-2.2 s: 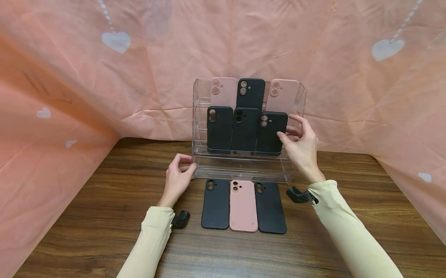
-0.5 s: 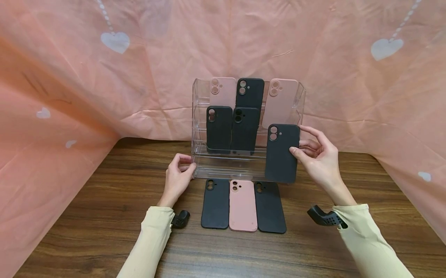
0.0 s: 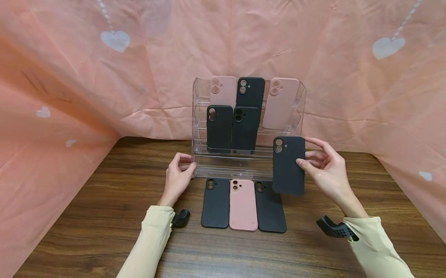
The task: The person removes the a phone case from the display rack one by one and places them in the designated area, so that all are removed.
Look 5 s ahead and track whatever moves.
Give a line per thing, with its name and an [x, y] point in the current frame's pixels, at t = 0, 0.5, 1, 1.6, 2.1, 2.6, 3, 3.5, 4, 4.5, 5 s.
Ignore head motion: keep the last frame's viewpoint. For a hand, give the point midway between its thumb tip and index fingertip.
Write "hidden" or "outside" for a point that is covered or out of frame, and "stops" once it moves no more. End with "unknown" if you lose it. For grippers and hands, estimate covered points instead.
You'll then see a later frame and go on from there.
black phone case: [289, 166] [293, 179] [296, 190] [301, 198] [301, 205] [300, 207] [300, 207] [298, 209] stops
right hand: [305, 150] [306, 162] [309, 172] [313, 180] [313, 186] [310, 188] [308, 190] [306, 194] [306, 195] [307, 181] [302, 167]

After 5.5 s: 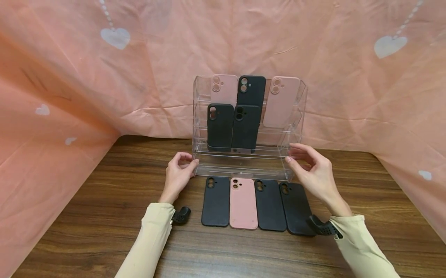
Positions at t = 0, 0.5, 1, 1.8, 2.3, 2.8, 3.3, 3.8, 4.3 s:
black phone case: [246, 127] [246, 127] [246, 127] [246, 127] [246, 127] [249, 126] [254, 125] [260, 129] [268, 136]
right hand: [291, 153] [282, 140] [277, 134] [265, 131] [261, 129] [267, 125] [272, 123] [277, 128] [285, 133]

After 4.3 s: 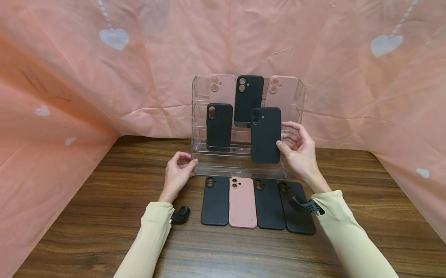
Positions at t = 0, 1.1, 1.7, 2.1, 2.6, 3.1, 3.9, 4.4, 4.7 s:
black phone case: [266, 135] [288, 153] [303, 164] [311, 171] [319, 179] [323, 190] [324, 204] [325, 207] [324, 208]
right hand: [283, 132] [308, 151] [323, 161] [331, 167] [337, 176] [341, 184] [337, 197] [339, 200] [340, 202]

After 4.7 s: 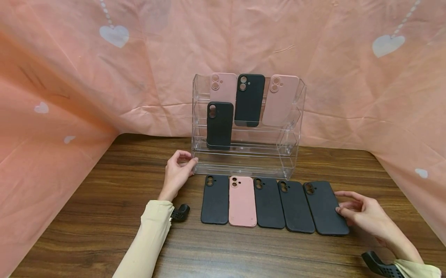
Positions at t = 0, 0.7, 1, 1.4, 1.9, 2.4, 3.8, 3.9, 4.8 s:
right hand: [339, 202] [337, 202] [334, 195] [329, 182] [318, 169] [305, 156] [268, 130] [266, 129] [246, 125]

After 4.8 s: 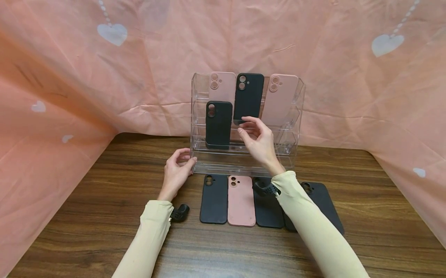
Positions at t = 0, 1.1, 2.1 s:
right hand: [245, 124] [233, 125] [237, 118]

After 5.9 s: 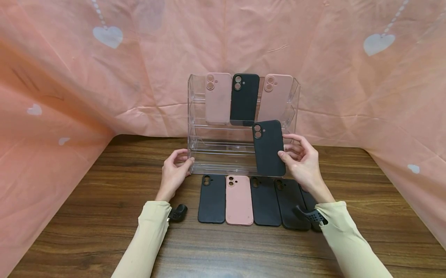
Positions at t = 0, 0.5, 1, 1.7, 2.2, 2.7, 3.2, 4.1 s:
black phone case: [269, 148] [281, 153] [292, 157] [309, 162] [323, 171] [335, 181] [346, 190] [350, 202]
right hand: [285, 144] [296, 149] [307, 153] [325, 158] [337, 166] [349, 175] [361, 182] [360, 193]

